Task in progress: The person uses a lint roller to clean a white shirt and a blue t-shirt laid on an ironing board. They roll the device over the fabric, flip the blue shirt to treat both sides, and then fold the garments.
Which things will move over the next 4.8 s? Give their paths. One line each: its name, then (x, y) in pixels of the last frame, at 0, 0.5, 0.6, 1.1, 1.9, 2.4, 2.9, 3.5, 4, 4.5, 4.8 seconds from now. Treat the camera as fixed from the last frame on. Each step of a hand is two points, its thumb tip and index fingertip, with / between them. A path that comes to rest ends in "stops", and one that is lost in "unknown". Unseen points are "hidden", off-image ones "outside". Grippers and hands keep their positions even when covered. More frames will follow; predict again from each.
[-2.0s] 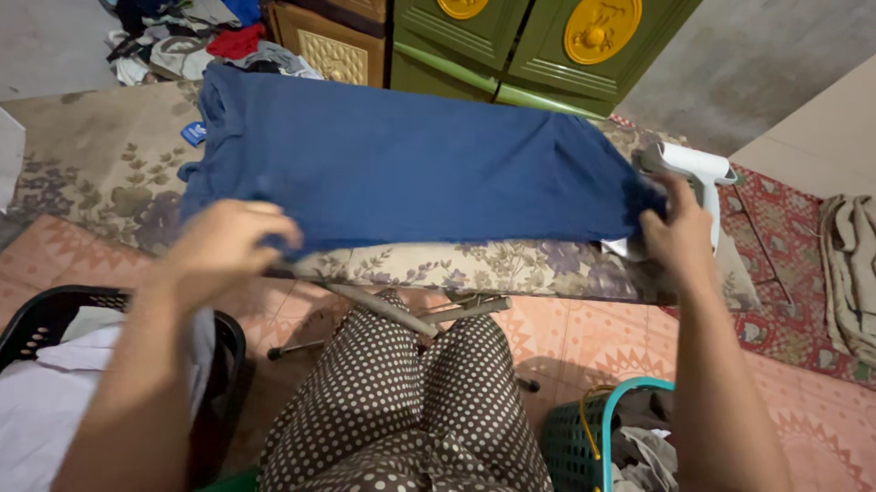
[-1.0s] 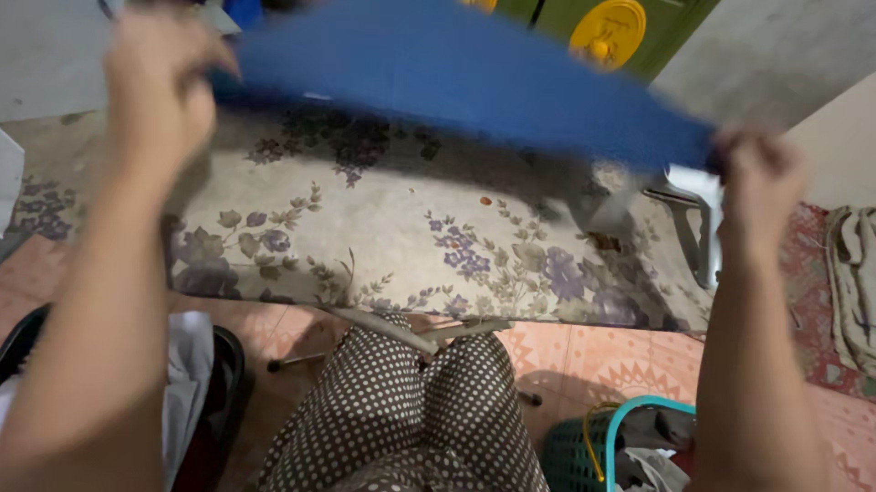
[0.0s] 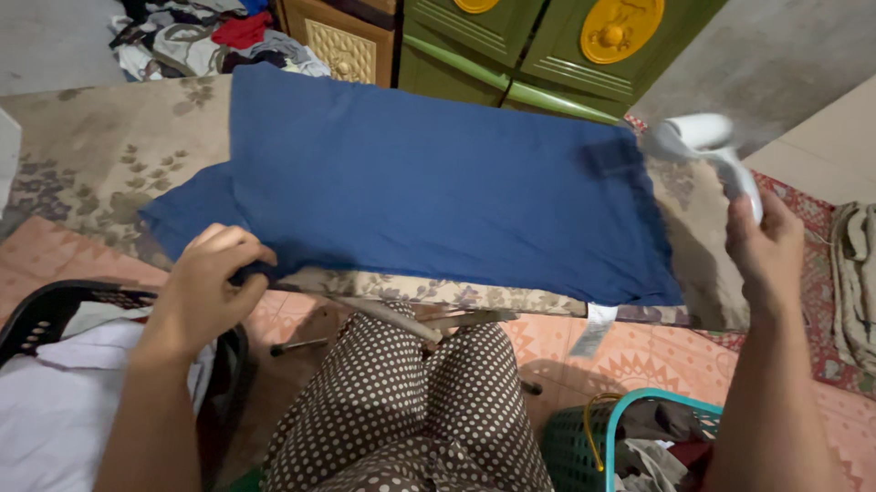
blue t-shirt: (427, 189) (425, 165) (422, 159) (435, 186) (435, 186) (435, 186) (435, 186) (435, 186) (433, 163) (441, 160) (439, 158)
white lint roller: (704, 144) (315, 239) (320, 235) (487, 218) (651, 240) (610, 167) (615, 175) (419, 103) (532, 118) (288, 88) (352, 90)
left hand: (259, 278)/(268, 259) (245, 287)/(244, 282) (244, 289)/(239, 284) (372, 219)/(362, 202) (462, 240)/(440, 187) (471, 250)/(437, 188) (469, 251)/(435, 187) (459, 221)/(383, 142) (308, 91)/(254, 61) (174, 66)/(160, 70) (234, 102)/(209, 71)
right hand: (727, 206)/(724, 210) (391, 217)/(386, 218) (402, 213)/(395, 215) (560, 210)/(557, 222) (717, 248)/(712, 263) (662, 190)/(648, 180) (675, 198)/(660, 193) (464, 106)/(455, 104) (586, 109)/(575, 114) (344, 86)/(335, 86) (410, 86)/(400, 88)

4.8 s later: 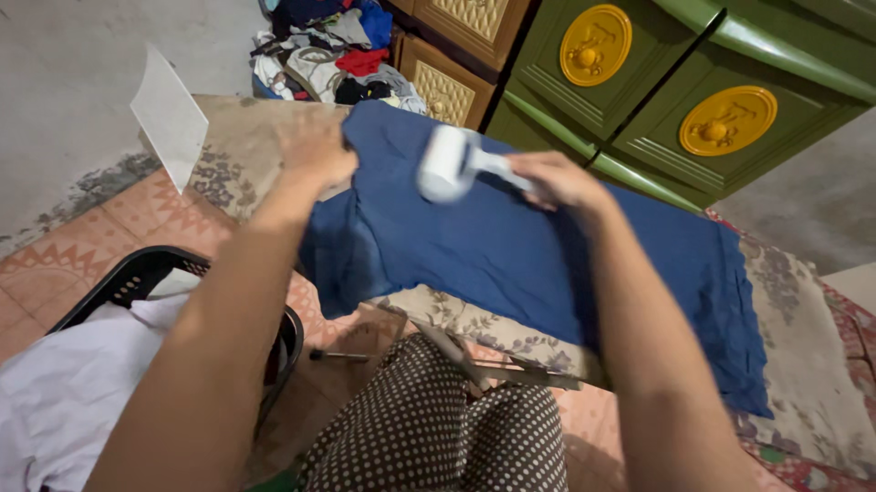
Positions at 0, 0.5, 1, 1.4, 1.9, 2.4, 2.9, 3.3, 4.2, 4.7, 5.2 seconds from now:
blue t-shirt: (527, 239) (530, 220) (477, 239) (476, 241) (496, 253) (489, 245) (484, 230) (456, 229) (469, 232) stops
white lint roller: (460, 161) (548, 149) (389, 149) (356, 146) (463, 210) (408, 197) (276, 150) (524, 202) (574, 202) (474, 230) (727, 333)
left hand: (350, 147)/(336, 116) (328, 74)/(302, 36) (234, 178)/(203, 144) (341, 260)/(332, 236) (350, 329)/(337, 314) (258, 160)/(236, 171) (221, 166)/(212, 172) (259, 165)/(246, 148) (409, 210)/(343, 150) (398, 213)/(381, 174) (484, 319)/(474, 236)
right hand: (515, 166)/(503, 165) (603, 168)/(591, 191) (440, 153)/(434, 155) (407, 152)/(403, 153) (520, 205)/(506, 202) (464, 194)/(452, 193) (332, 154)/(327, 154) (579, 195)/(566, 199) (632, 214)/(624, 225) (544, 231)/(526, 228) (812, 355)/(794, 356)

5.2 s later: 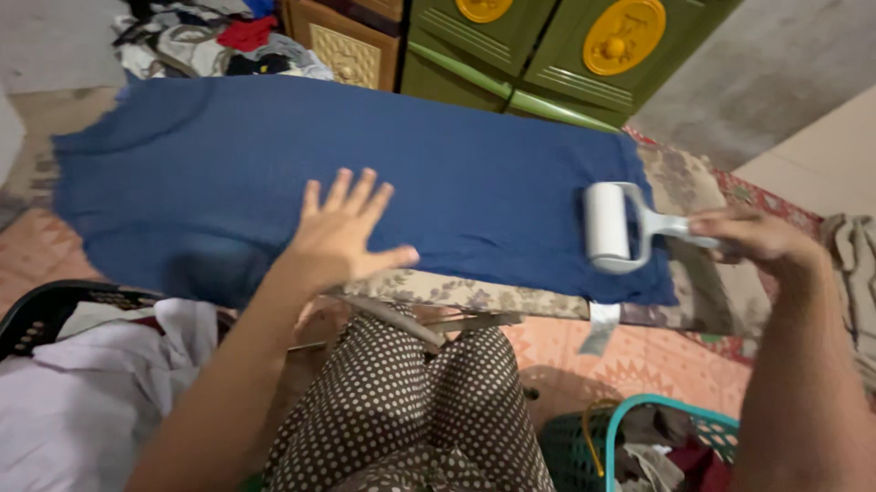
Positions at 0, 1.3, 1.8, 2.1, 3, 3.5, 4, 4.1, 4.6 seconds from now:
blue t-shirt: (370, 178) (415, 248) (416, 223) (415, 225) (398, 219) (397, 199) (387, 198) (392, 198) (365, 195)
white lint roller: (630, 224) (694, 200) (606, 196) (385, 173) (232, 178) (365, 128) (220, 105) (306, 114) (423, 102)
left hand: (405, 260)/(381, 184) (335, 352)/(339, 317) (204, 162)/(190, 164) (189, 161)/(172, 166) (121, 165)/(91, 158) (100, 91)/(95, 98) (129, 118)/(131, 115) (127, 122)/(139, 117) (336, 148)/(296, 112)
right hand: (696, 225)/(684, 230) (688, 271)/(701, 262) (663, 198)/(656, 210) (439, 165)/(442, 184) (306, 165)/(324, 189) (431, 123)/(443, 148) (283, 104)/(296, 125) (376, 110)/(393, 135) (483, 103)/(490, 128)

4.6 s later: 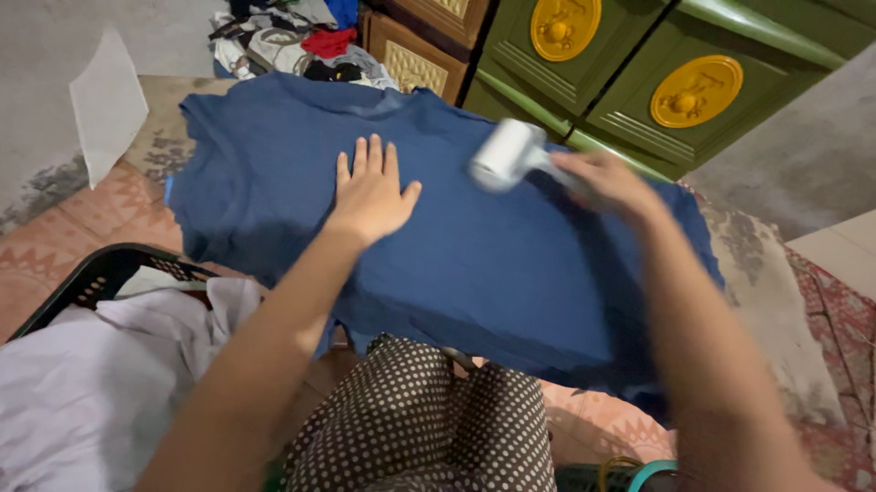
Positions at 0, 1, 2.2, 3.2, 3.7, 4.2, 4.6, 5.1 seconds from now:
blue t-shirt: (438, 232) (438, 232) (463, 247) (584, 30) (531, 184) (588, 61) (501, 205) (504, 222)
white lint roller: (519, 156) (583, 205) (791, 288) stops
left hand: (408, 175)/(376, 135) (538, 251)/(522, 198) (471, 189)/(458, 173) unknown
right hand: (559, 156)/(560, 179) (640, 220)/(639, 243) (706, 278)/(732, 261) (821, 36)/(837, 26) (696, 304)/(673, 264) (847, 164)/(853, 163) (719, 322)/(706, 277) (729, 361)/(742, 357)

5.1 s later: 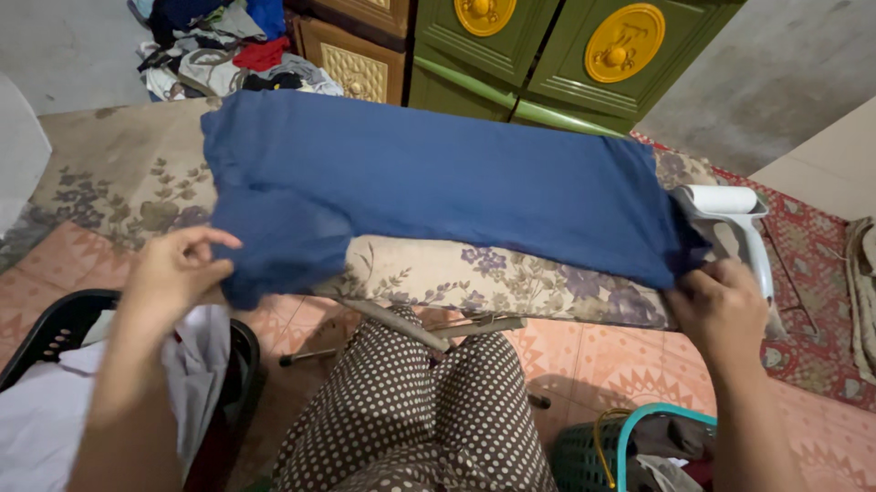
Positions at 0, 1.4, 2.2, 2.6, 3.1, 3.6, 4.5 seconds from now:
blue t-shirt: (438, 184) (441, 206) (426, 195) (439, 185) (438, 178) (457, 176) (473, 186)
white lint roller: (728, 210) (542, 239) (436, 219) (423, 213) (205, 134) (382, 132) (424, 78)
left hand: (231, 255)/(229, 233) (333, 308)/(327, 282) (250, 172)/(215, 186) (207, 180)/(203, 169) (183, 159)/(163, 142) (217, 103)/(223, 93) (328, 134)/(307, 112)
right hand: (678, 284)/(689, 279) (595, 235)/(584, 234) (476, 202)/(470, 212) (461, 179)/(459, 192) (248, 117)/(274, 139) (412, 120)/(419, 142) (471, 79)/(467, 107)

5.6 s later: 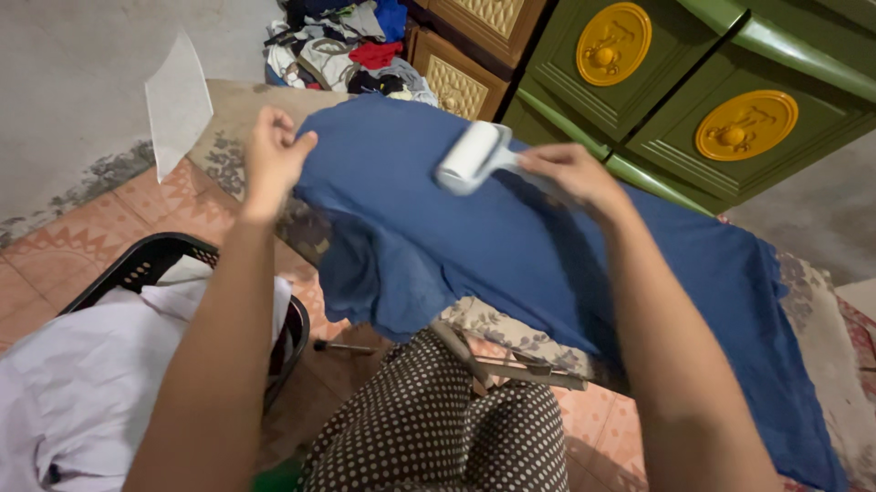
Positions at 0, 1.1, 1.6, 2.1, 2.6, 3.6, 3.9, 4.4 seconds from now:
blue t-shirt: (541, 239) (525, 258) (517, 264) (508, 261) (538, 274) (545, 273) (541, 312) (542, 297)
white lint roller: (485, 157) (497, 181) (628, 291) (628, 311) (666, 342) (868, 397) outside (644, 312)
left hand: (315, 138)/(298, 131) (463, 320)/(445, 294) (409, 350)/(409, 330) (417, 361)/(405, 338) (598, 417)/(604, 322) (428, 326)/(459, 299) (450, 442)/(462, 380) (537, 302)/(529, 259)
right hand: (520, 161)/(516, 165) (548, 200)/(538, 202) (684, 289)/(659, 287) (692, 328)/(666, 319) (756, 389)/(726, 378) (858, 490)/outside outside (695, 330)/(685, 337)

